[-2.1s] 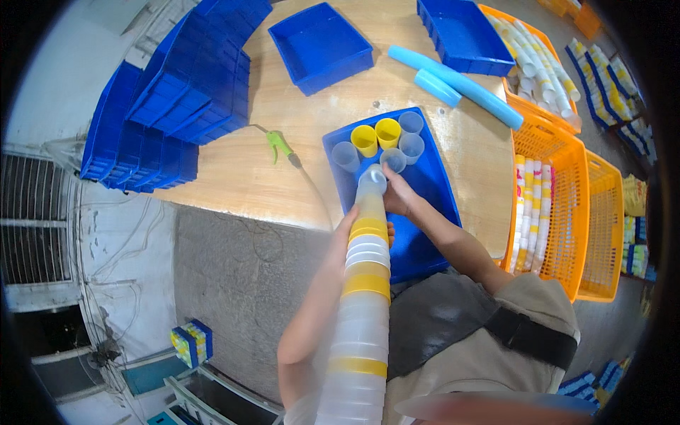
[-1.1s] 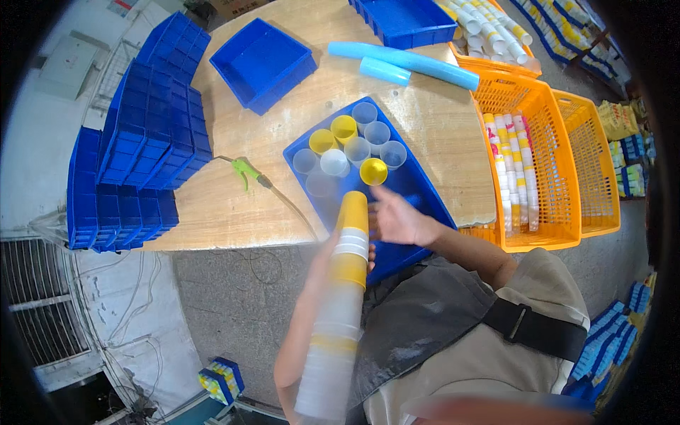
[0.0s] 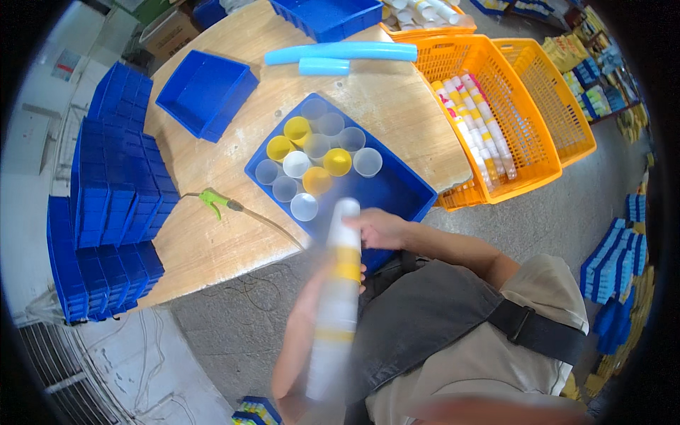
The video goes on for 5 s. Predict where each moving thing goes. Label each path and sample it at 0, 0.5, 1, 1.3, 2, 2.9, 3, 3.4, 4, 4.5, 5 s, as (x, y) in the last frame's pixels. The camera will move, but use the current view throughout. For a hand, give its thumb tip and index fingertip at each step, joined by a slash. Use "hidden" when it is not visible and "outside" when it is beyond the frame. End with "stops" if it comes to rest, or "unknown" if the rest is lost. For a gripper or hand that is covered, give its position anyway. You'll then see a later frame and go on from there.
stack of white, clear and yellow cups: (338, 292) (332, 304) (352, 297) (365, 294) (375, 295) (365, 276) (352, 274) (346, 281) (360, 266) (354, 302) (290, 323)
yellow plastic cup: hidden hidden hidden hidden hidden (396, 221) (404, 212) (409, 206) (417, 195) stops
left hand: (330, 252)/(352, 253) (324, 270)/(349, 272) (353, 287)/(363, 282) (359, 269)/(374, 272) (377, 319)/(378, 308) (350, 285)/(343, 267) (340, 282)/(330, 268) (335, 286)/(325, 274) (343, 273)/(348, 255) (338, 302)/(337, 290) (283, 336)/(270, 329)
right hand: (349, 215)/(340, 217) (347, 221)/(336, 226) (365, 218)/(357, 231) (371, 226)/(359, 235) (369, 235)/(357, 239) (389, 249)/(378, 233) (403, 222)/(404, 193) (416, 215)/(421, 181) (376, 271)/(356, 246) (365, 289)/(340, 280) (368, 273)/(344, 248)

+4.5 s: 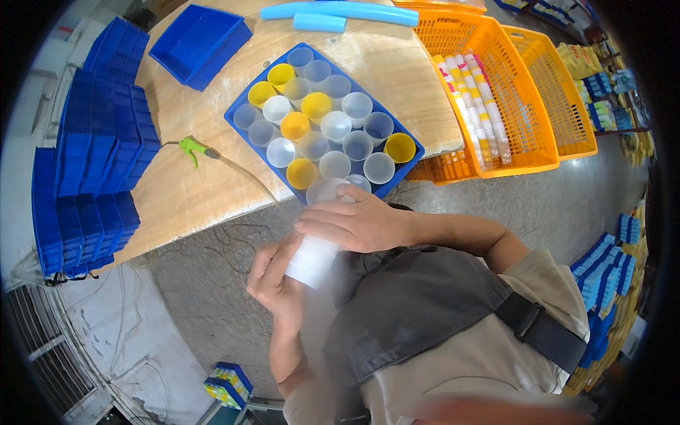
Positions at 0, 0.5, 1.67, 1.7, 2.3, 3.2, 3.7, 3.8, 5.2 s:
blue plastic tray: (323, 130) (323, 130) (375, 301) (377, 306) (351, 303) (294, 279) (294, 279) (294, 279) hidden
blue plastic tray: (200, 46) (200, 46) (200, 46) (200, 46) (200, 46) (200, 46) (192, 36) (208, 1) (356, 129)
stack of white, clear and yellow cups: (316, 253) (249, 275) (371, 173) (366, 183) (364, 257) (279, 199) (259, 216) (246, 219) (313, 99)
white plastic cup: (277, 109) (277, 109) (352, 286) (348, 295) hidden hidden hidden hidden hidden
yellow plastic cup: (316, 106) (316, 106) (381, 298) (377, 302) hidden hidden hidden hidden hidden
yellow plastic cup: (295, 125) (295, 125) (359, 302) (358, 309) hidden hidden hidden hidden hidden
yellow plastic cup: (302, 173) (302, 173) (346, 324) (349, 329) hidden hidden hidden hidden hidden
yellow plastic cup: (399, 148) (399, 148) (422, 343) (423, 340) hidden hidden hidden hidden hidden
left hand: (298, 252)/(296, 235) (240, 289)/(227, 280) (381, 349)/(379, 348) (385, 352)/(385, 352) (369, 315)/(370, 304) (268, 213)/(263, 211) (249, 228)/(246, 228) (238, 227)/(238, 226) (292, 109)/(288, 128)
right hand: (330, 242)/(300, 225) (339, 228)/(314, 196) (371, 178)/(368, 167) (365, 191)/(363, 178) (374, 269)/(360, 247) (234, 92)/(229, 69) (198, 26)/(210, 20) outside (340, 77)/(321, 88)

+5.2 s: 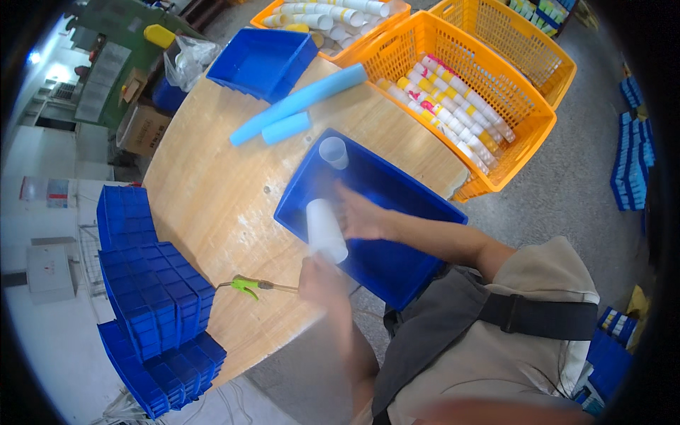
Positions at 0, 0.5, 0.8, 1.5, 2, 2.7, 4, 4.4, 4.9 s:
stack of white, clear and yellow cups: hidden hidden (443, 117) (430, 122) (370, 104) (403, 328) (412, 299) (410, 315) (409, 317)
left hand: (315, 250)/(321, 264) (309, 229)/(302, 241) (298, 189)/(281, 194) (416, 193)/(405, 198) (425, 150)/(399, 131) (380, 253)/(398, 243) (355, 232)/(389, 222) (352, 247)/(374, 244) (356, 264)/(380, 258)
right hand: (336, 191)/(325, 199) (338, 164)/(326, 180) (421, 140)/(410, 139) (457, 156)/(453, 157) (472, 195)/(464, 159) (377, 207)/(369, 196) (349, 199)/(352, 221) (333, 228)/(339, 243) (338, 222)/(343, 241)

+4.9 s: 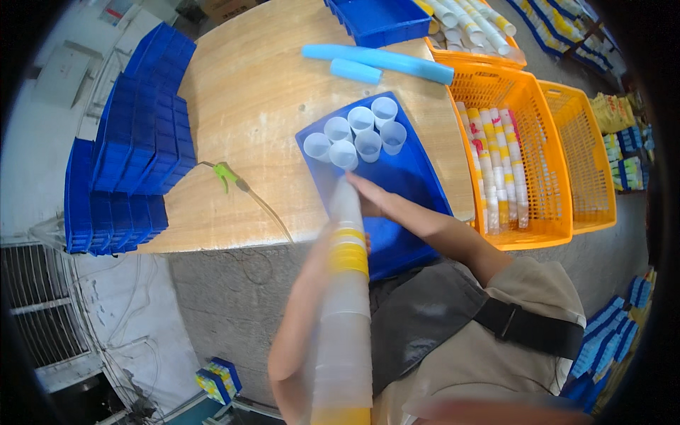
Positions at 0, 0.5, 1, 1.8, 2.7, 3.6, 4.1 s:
stack of white, clear and yellow cups: (346, 292) (356, 291) (348, 301) (352, 306) (348, 317) (362, 310) (360, 304)
yellow plastic cup: hidden hidden (360, 204) (358, 176) stops
yellow plastic cup: hidden hidden hidden (392, 206) (420, 181) stops
left hand: (336, 214)/(359, 225) (362, 202)/(385, 216) (358, 222)/(370, 232) (366, 260)/(380, 266) (352, 289)/(369, 291) (358, 280)/(381, 288) (363, 299)/(364, 295)
right hand: (344, 173)/(336, 191) (409, 165)/(382, 180) (360, 188)/(351, 201) (396, 197)/(378, 207) (361, 242)/(350, 257) (404, 218)/(385, 229) (375, 235)/(362, 245)

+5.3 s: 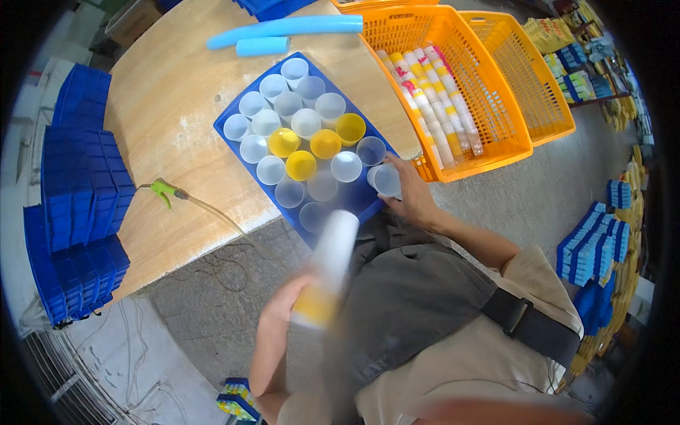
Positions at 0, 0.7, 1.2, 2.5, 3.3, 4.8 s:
blue plastic tray: (311, 149) (311, 149) (311, 149) (343, 244) (335, 320) hidden
blue plastic tray: (274, 6) (274, 6) (274, 6) (274, 6) (274, 6) outside
stack of white, clear and yellow cups: (325, 270) (332, 265) (324, 281) (364, 181) (328, 306) (230, 187)
yellow plastic cup: (283, 142) (283, 142) (283, 142) (324, 241) hidden hidden
yellow plastic cup: (351, 129) (351, 129) (351, 129) (387, 254) hidden hidden
left hand: (324, 262)/(333, 257) (327, 272)/(327, 252) (329, 297)/(321, 260) (344, 312)/(341, 307) (352, 321)/(354, 312) (228, 198)/(224, 199)
right hand: (383, 196)/(384, 158) (345, 245)/(324, 239) (340, 273)/(310, 277) (365, 193)/(351, 157) (335, 312)/(313, 295) outside

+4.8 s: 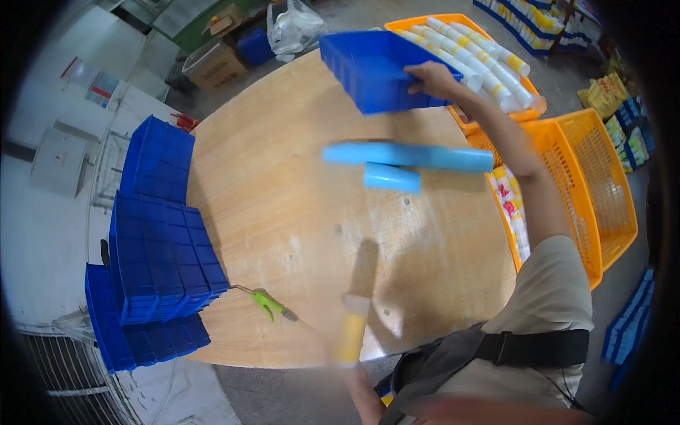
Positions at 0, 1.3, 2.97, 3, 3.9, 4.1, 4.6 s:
blue plastic tray: (387, 70) (446, 325) (437, 303) stops
stack of white, clear and yellow cups: (352, 330) (395, 326) hidden hidden hidden hidden hidden
stack of white, clear and yellow cups: hidden hidden (517, 215) (519, 216) (343, 386) (402, 396) (387, 407)
clear plastic cup: hidden (431, 253) (457, 236) stops
left hand: (351, 344)/(343, 339) (388, 335)/(382, 327) (419, 308)/(408, 299) (421, 307)/(410, 299) (399, 368)/(429, 333) (411, 341)/(438, 329) (405, 352)/(418, 345)
right hand: (410, 90)/(407, 78) (439, 235)/(423, 229) (520, 267)/(527, 259) (521, 268)/(527, 259) (454, 342)/(469, 323) (439, 340)/(436, 324) (409, 304)/(393, 306)

